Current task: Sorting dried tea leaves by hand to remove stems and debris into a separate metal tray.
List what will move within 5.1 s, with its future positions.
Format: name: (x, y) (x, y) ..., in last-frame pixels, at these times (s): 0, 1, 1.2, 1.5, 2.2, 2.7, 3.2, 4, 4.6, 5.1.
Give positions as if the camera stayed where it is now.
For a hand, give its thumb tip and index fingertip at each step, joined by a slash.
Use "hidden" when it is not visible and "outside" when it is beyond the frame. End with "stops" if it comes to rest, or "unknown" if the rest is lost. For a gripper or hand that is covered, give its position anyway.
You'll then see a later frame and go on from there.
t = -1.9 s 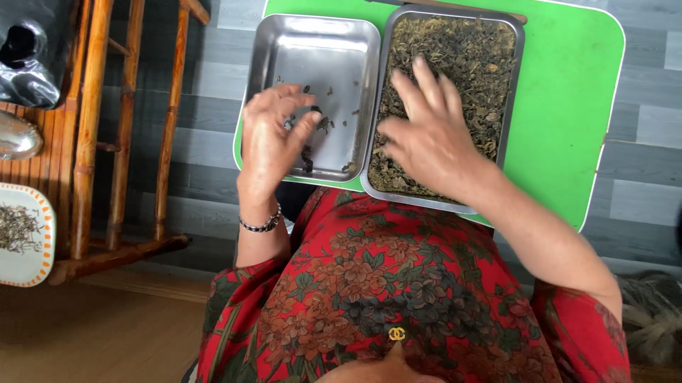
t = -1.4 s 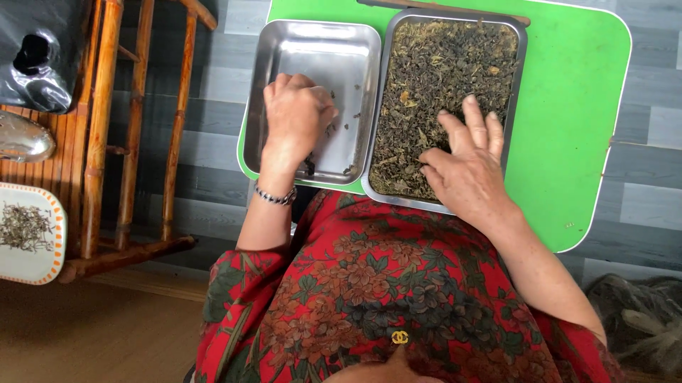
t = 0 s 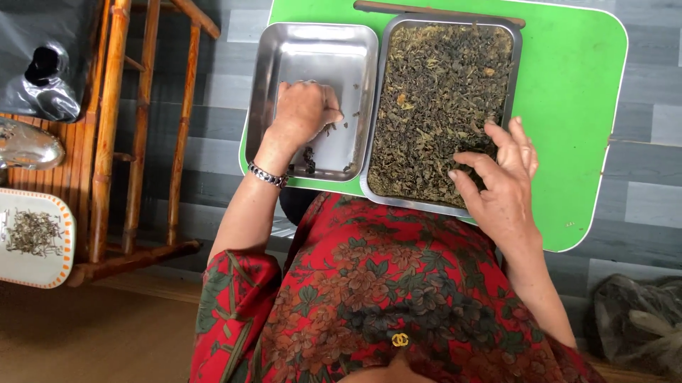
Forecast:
left hand: (335, 114)/(332, 115) (395, 115)/(403, 106) (378, 147)/(378, 151) (380, 186)/(383, 170) (396, 137)/(399, 142) (385, 141)/(400, 139) (393, 168)/(396, 158) (407, 149)/(404, 151) (406, 150)/(420, 144) (397, 126)/(410, 118)
right hand: (453, 169)/(456, 158) (413, 156)/(414, 160) (418, 154)/(419, 158) (416, 168)/(415, 165) (393, 185)/(397, 176) (445, 148)/(447, 146) (441, 164)/(442, 164) (423, 159)/(427, 161) (445, 171)/(444, 167) (415, 195)/(415, 191)

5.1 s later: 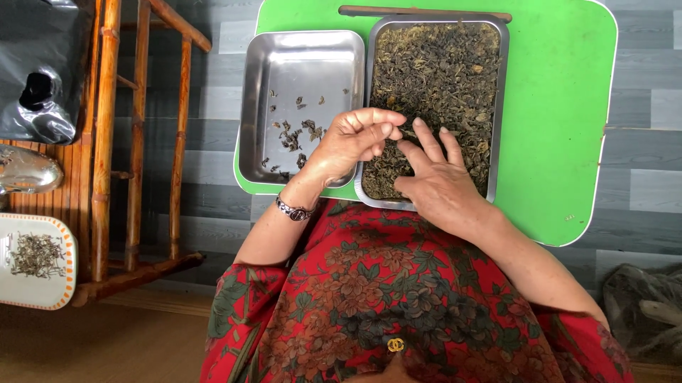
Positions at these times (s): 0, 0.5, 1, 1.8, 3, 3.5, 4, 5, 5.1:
pinch of dried tea leaf bits: hidden (439, 147) (436, 159) (434, 163) hidden hidden (423, 168) (421, 162) (427, 160)
left hand: (386, 128)/(398, 119) (407, 151)/(414, 151) (400, 174)/(412, 165) (412, 146)/(413, 142) (386, 146)/(392, 142) (379, 168)/(393, 157) (392, 174)/(396, 170) (399, 148)/(400, 152) (403, 151)/(404, 155)
right hand: (410, 194)/(410, 191) (444, 149)/(441, 144) (446, 157)/(440, 154) (442, 153)/(442, 152) (425, 166)/(427, 163) (469, 157)/(465, 137) (433, 176)/(425, 168) (437, 163)/(432, 165) (439, 160)/(434, 169)

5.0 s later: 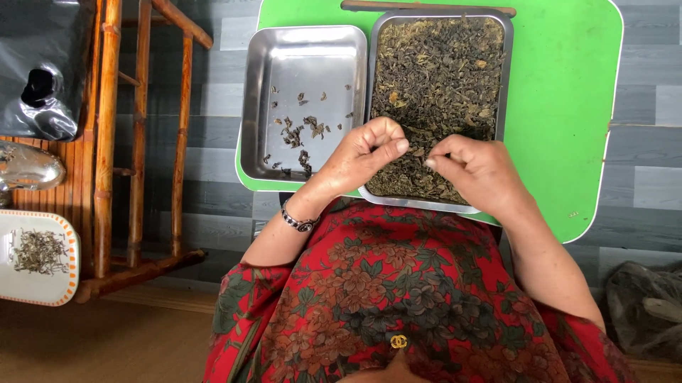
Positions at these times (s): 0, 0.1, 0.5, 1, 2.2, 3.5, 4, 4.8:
left hand: (402, 145)/(404, 149) (406, 147)/(408, 151) (413, 144)/(418, 151) (328, 115)/(327, 111) (431, 165)/(441, 137) (338, 153)/(337, 151) (341, 156)/(335, 155) (383, 155)/(386, 158)
right hand: (441, 160)/(436, 162) (443, 156)/(438, 165) (448, 149)/(438, 163) (376, 132)/(374, 141) (438, 172)/(448, 152) (443, 170)/(449, 156) (448, 163)/(455, 153) (449, 159)/(454, 160)

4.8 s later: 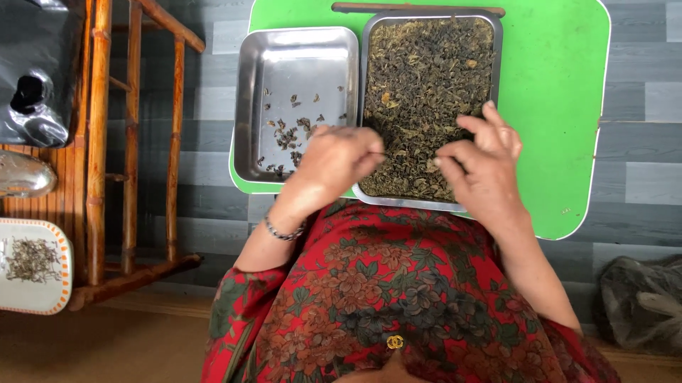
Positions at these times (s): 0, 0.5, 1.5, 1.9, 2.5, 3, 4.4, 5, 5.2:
left hand: (373, 153)/(376, 156) (420, 177)/(420, 166) (430, 157)/(434, 159) (405, 139)/(409, 136) (387, 130)/(386, 135) (401, 179)/(402, 164) (428, 160)/(429, 165) (415, 130)/(422, 135) (414, 127)/(418, 134)
right hand: (439, 157)/(443, 158) (490, 140)/(488, 137) (496, 153)/(482, 148) (446, 177)/(438, 171) (456, 155)/(449, 150) (455, 152)/(447, 151) (462, 157)/(457, 152) (461, 159)/(455, 156) (439, 169)/(437, 173)

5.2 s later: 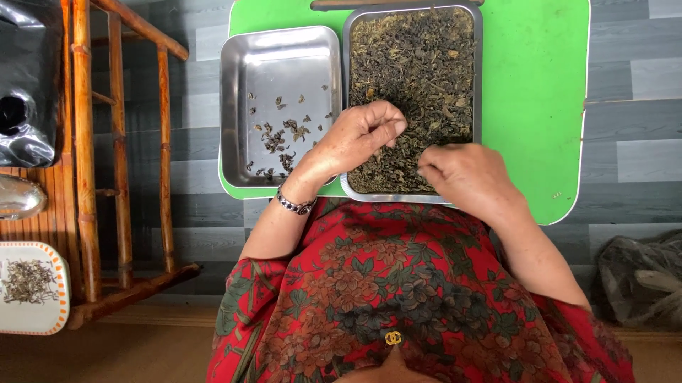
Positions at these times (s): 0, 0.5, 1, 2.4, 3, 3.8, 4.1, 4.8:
left hand: (398, 124)/(403, 130) (381, 105)/(410, 101) (387, 119)/(402, 111) (404, 148)/(409, 152) (382, 132)/(382, 130) (321, 110)/(331, 95) (259, 116)/(261, 97) (330, 119)/(333, 99)
right hand: (427, 165)/(425, 168) (423, 162)/(422, 166) (440, 149)/(434, 146) (453, 137)/(459, 131) (410, 161)/(406, 160) (400, 119)/(394, 128) (295, 122)/(287, 121) (420, 133)/(414, 128)

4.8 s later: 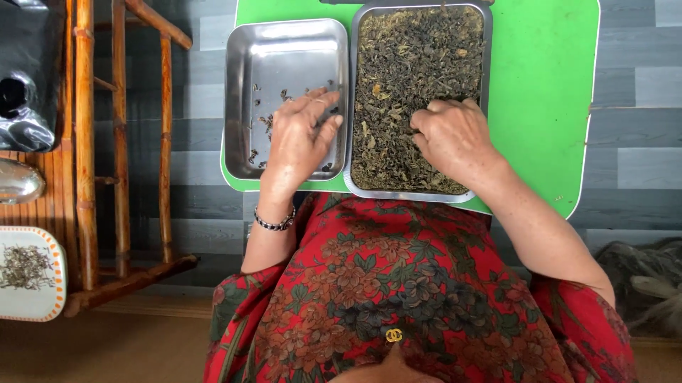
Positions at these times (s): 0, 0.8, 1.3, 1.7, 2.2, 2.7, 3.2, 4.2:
pinch of tea stems and bits: hidden (426, 126) hidden hidden hidden (426, 128) (461, 137) hidden
left hand: (338, 116)/(341, 96) (365, 131)/(370, 113) (399, 148)/(404, 137) (404, 150)/(406, 137) (391, 116)/(394, 116) (378, 110)/(385, 96) (414, 130)/(424, 129) (392, 137)/(395, 134)
right hand: (425, 133)/(419, 128) (437, 125)/(431, 126) (459, 122)/(446, 106) (472, 113)/(458, 117) (432, 143)/(424, 138) (436, 131)/(431, 132) (469, 116)/(458, 120) (458, 142)/(458, 131)

